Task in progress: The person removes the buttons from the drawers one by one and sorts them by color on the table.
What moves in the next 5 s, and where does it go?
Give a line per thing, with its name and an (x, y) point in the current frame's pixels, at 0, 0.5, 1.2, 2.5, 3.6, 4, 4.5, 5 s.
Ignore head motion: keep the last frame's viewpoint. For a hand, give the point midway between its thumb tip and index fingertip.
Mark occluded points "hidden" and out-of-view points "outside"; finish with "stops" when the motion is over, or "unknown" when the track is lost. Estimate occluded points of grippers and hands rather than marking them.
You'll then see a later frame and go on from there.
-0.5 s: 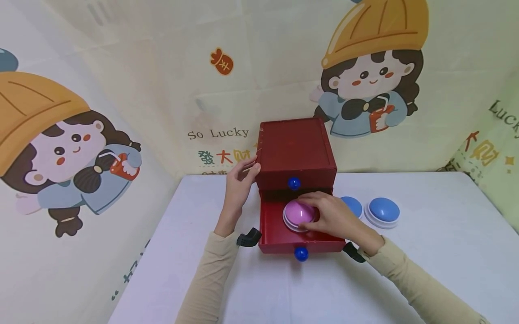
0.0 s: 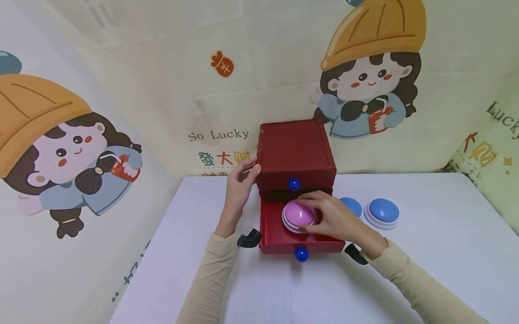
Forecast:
pink button with white base: (299, 215) (302, 216) (308, 215) (331, 210) (358, 210) (364, 213) (369, 218) (368, 228)
right hand: (299, 217) (301, 219) (308, 219) (335, 214) (361, 214) (367, 217) (372, 222) (371, 231)

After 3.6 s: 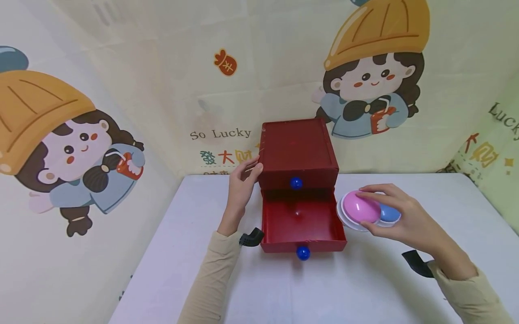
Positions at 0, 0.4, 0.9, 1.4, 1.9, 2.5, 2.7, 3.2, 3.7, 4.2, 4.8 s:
pink button with white base: (360, 210) (365, 211) (371, 217) (370, 227) (365, 233) (361, 240) stops
right hand: (363, 214) (369, 216) (374, 221) (372, 230) (367, 237) (363, 243) (361, 244) (359, 244) (360, 245) (363, 236) (363, 230)

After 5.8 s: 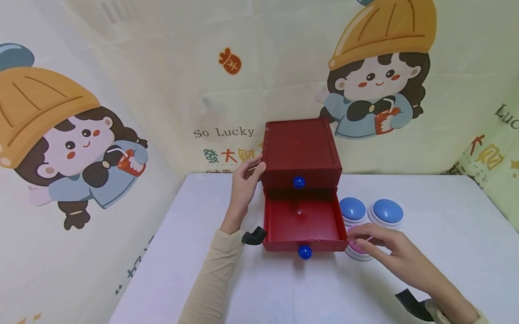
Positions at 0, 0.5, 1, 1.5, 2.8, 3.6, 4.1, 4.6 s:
right hand: (352, 242) (348, 247) (335, 254) (323, 258) (303, 258) (301, 258) (302, 256) (302, 254)

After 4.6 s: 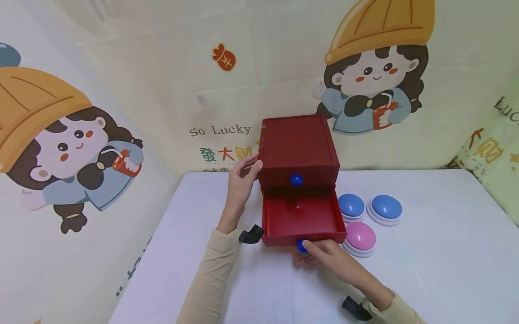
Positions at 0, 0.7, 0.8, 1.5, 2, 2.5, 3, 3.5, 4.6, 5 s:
red drawer with blue knob: (302, 221) (302, 219) (302, 218) (301, 215) (299, 211) (299, 208) (299, 204) (298, 201) (297, 195) (298, 194)
right hand: (300, 252) (299, 248) (300, 248) (298, 241) (296, 234) (295, 227) (294, 221) (293, 211) (293, 200) (299, 202)

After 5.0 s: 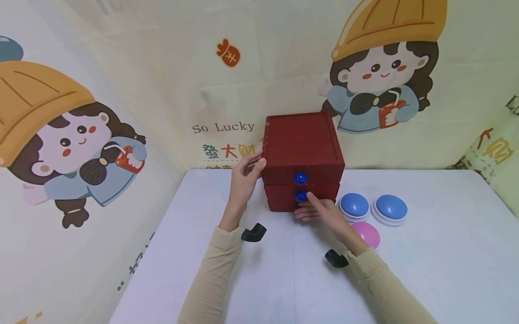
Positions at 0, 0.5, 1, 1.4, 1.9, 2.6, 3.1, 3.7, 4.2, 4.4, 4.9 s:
red drawer with blue knob: (299, 206) (299, 206) (299, 206) (300, 207) (301, 206) (302, 211) (301, 215) (302, 217) (302, 221) stops
right hand: (302, 201) (308, 205) (307, 208) (300, 211) (299, 212) (299, 219) (299, 225) (299, 230) (300, 235) (300, 237) (300, 242)

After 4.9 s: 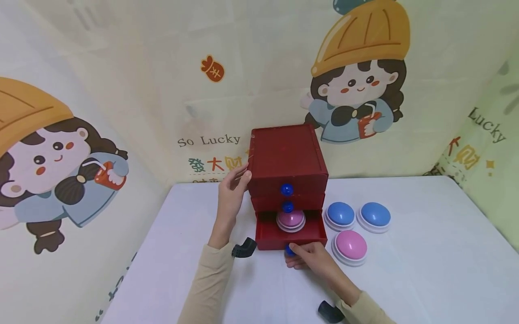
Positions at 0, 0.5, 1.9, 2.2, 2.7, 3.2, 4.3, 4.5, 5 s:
red drawer with blue knob: (290, 234) (291, 237) (292, 244) stops
right hand: (289, 253) (289, 258) (289, 271) (290, 275) (290, 278) (290, 278) (310, 279) (314, 275) (320, 269)

